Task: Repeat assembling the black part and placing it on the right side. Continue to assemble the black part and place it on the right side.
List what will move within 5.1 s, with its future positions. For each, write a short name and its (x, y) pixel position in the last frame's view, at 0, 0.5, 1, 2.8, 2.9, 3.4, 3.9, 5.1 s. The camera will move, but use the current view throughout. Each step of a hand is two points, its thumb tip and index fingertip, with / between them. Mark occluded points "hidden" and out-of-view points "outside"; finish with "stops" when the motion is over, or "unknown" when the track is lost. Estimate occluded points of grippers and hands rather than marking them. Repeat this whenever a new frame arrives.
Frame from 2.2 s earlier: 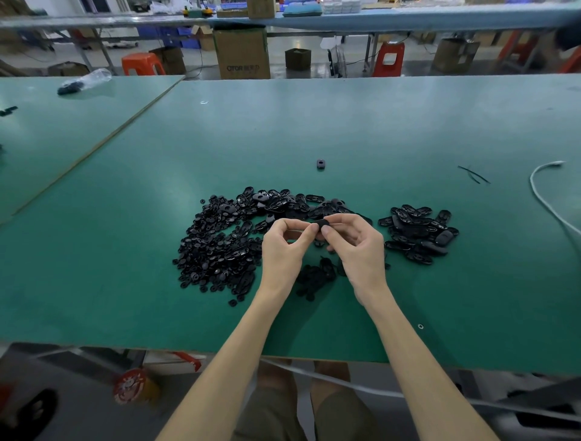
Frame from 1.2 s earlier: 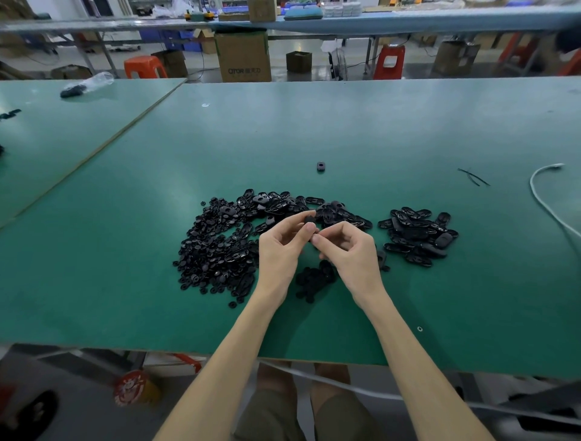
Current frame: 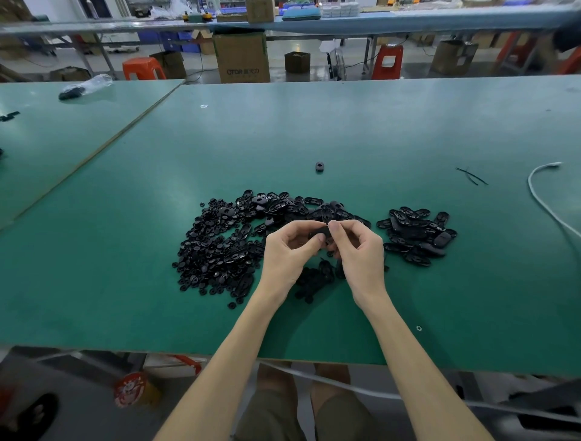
black oval plastic shell: hidden hidden hidden hidden (370, 211) (318, 228) stops
left hand: (322, 238)/(323, 226) (316, 241)/(318, 231) (321, 236)/(323, 226) (379, 247)/(375, 238) (370, 216)/(363, 206) (312, 225)/(308, 221) (269, 243)/(268, 244) (300, 224)/(293, 223)
right hand: (332, 220)/(327, 229) (325, 227)/(322, 234) (333, 223)/(329, 232) (325, 256)/(320, 252) (321, 247)/(313, 249) (323, 235)/(319, 225) stops

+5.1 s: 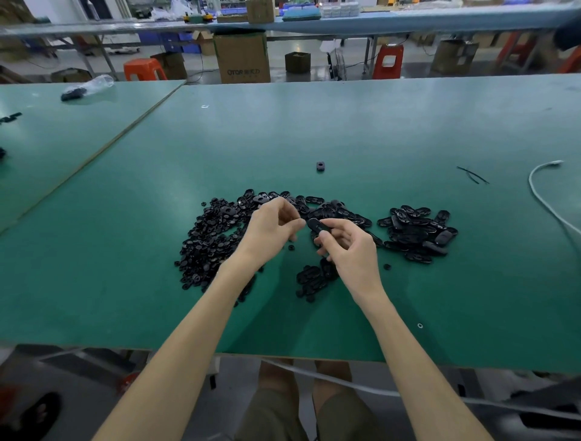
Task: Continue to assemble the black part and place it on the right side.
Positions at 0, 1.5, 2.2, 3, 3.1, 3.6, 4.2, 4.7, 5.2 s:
left hand: (301, 223)/(294, 221) (309, 226)/(308, 225) (315, 230)/(305, 226) (319, 233)/(321, 223) (319, 232)/(322, 223) (319, 235)/(325, 227) stops
right hand: (324, 235)/(322, 225) (310, 237)/(318, 236) (318, 231)/(317, 234) (327, 221)/(324, 231) (329, 218)/(324, 230) (335, 215)/(327, 233) (329, 218)/(327, 233) (323, 224)/(324, 237) (329, 220)/(327, 234)

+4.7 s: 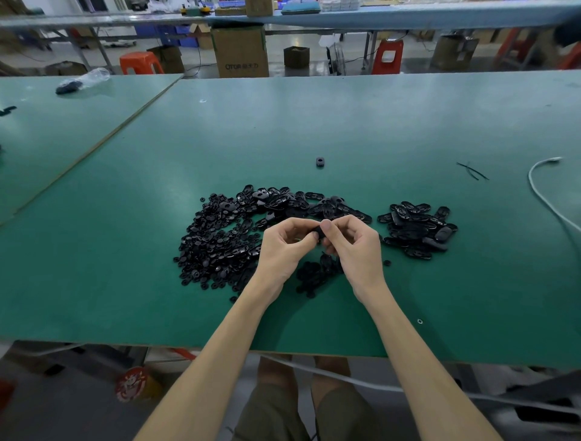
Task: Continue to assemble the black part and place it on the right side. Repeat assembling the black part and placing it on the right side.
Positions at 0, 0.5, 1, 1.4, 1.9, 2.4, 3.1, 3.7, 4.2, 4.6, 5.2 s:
black oval plastic shell: (319, 232) (324, 229) (376, 201) hidden hidden hidden hidden hidden hidden hidden hidden
black oval plastic shell: (376, 236) (376, 236) (376, 236) (376, 236) (376, 236) (370, 237) (320, 209) (310, 227) (311, 236) (310, 234) (309, 229)
left hand: (317, 236)/(320, 227) (321, 234)/(321, 225) (372, 205)/(375, 197) (378, 199)/(389, 189) (372, 227)/(378, 215) (350, 224)/(359, 226) (319, 214)/(310, 211) (309, 231)/(302, 225) (283, 242)/(279, 237) (280, 232)/(276, 235) (297, 223)/(295, 232)
right hand: (324, 220)/(324, 233) (330, 216)/(327, 230) (335, 231)/(326, 226) (340, 233)/(327, 239) (326, 248)/(326, 250) (324, 243)/(318, 244) (323, 227)/(317, 222) (319, 223)/(311, 230) (314, 236)/(312, 228) (320, 234)/(315, 226) (319, 231)/(318, 224)

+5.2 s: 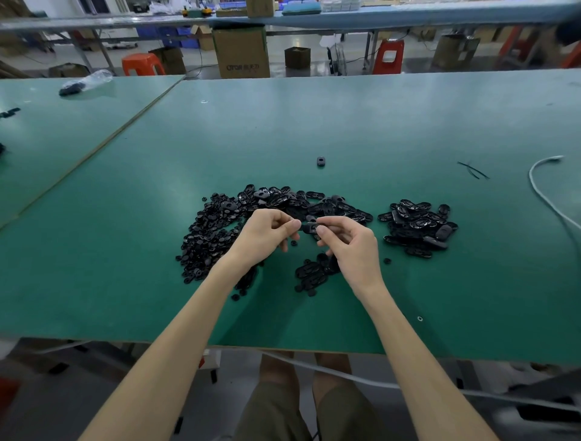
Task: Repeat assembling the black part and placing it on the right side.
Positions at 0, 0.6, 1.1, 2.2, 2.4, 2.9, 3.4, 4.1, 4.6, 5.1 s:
black oval plastic shell: (310, 227) (314, 229) (315, 229) (322, 228) (323, 231) (325, 231) (326, 232) (321, 233) (326, 232) (381, 196)
left hand: (297, 222)/(295, 230) (309, 222)/(304, 227) (310, 221)/(300, 221) (317, 227)/(323, 216) (322, 231)/(324, 221) (316, 231)/(326, 222) (320, 235)/(325, 224) (317, 238)/(321, 230) (320, 238)/(325, 226) (372, 200)/(377, 188)
right hand: (320, 230)/(319, 222) (320, 234)/(315, 221) (318, 233)/(315, 221) (330, 217)/(329, 219) (326, 221)/(326, 223) (335, 217)/(335, 219) (332, 218)/(333, 221) (324, 224)/(329, 225) (331, 220)/(333, 221) (333, 231)/(329, 232)

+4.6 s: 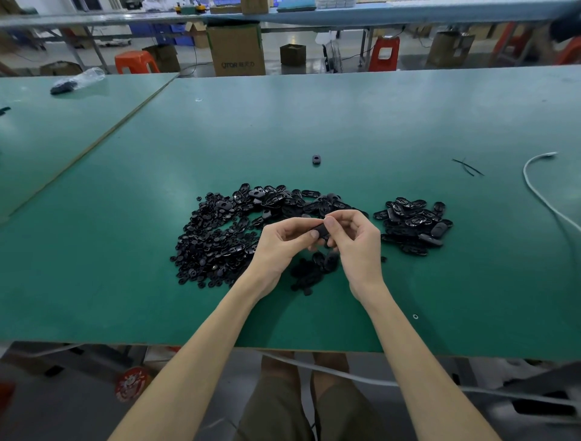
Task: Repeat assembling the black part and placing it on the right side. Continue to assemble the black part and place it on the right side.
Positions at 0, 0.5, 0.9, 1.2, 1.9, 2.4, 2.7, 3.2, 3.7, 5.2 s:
black oval plastic shell: (321, 231) (376, 194) hidden hidden hidden hidden hidden hidden hidden hidden
black oval plastic shell: hidden hidden hidden hidden (296, 222) (313, 223) (312, 225) (314, 226) stops
left hand: (316, 237)/(320, 225) (367, 198)/(372, 187) (384, 195)/(394, 183) (297, 207)/(310, 200) (294, 224)/(289, 221) (285, 227)/(283, 224) (286, 228)/(282, 226) (293, 217)/(294, 224) (300, 221)/(302, 221) (310, 222)/(311, 220)
right hand: (326, 218)/(328, 220) (329, 230)/(324, 231) (329, 237)/(325, 237) (323, 225)/(319, 222) (322, 227)/(321, 222) (323, 224)/(323, 222) (324, 225)/(323, 223) (326, 224)/(325, 222) (328, 224)/(327, 220) (322, 227)/(323, 223)

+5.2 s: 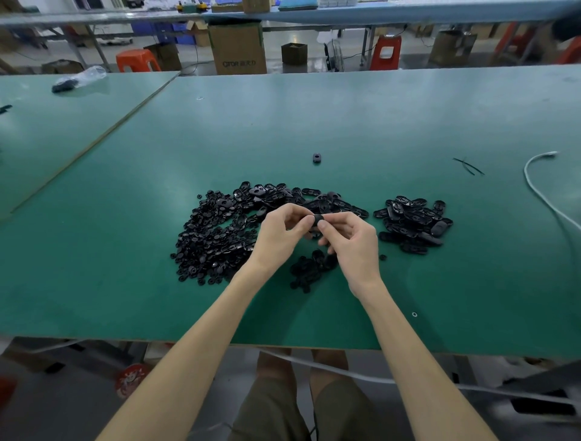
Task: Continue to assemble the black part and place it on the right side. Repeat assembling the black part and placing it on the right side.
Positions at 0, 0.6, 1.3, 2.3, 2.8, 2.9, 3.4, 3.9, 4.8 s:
black oval plastic shell: (316, 220) (312, 215) (316, 224) (314, 225) (317, 223) (315, 223) (318, 218) (416, 202) (423, 222)
left hand: (309, 220)/(310, 218) (311, 216)/(311, 207) (314, 229)/(317, 220) (311, 231)/(316, 222) (313, 230)/(316, 220) (311, 230)/(313, 220) (311, 223)/(314, 214) (404, 204)/(407, 195) (313, 220)/(308, 216)
right hand: (321, 225)/(323, 221) (323, 219)/(320, 220) (324, 220)/(322, 223) (321, 222)/(320, 227) (325, 220)/(323, 225) (324, 219)/(322, 224) (329, 216)/(324, 216) (332, 235)/(330, 232) (332, 220)/(329, 218)

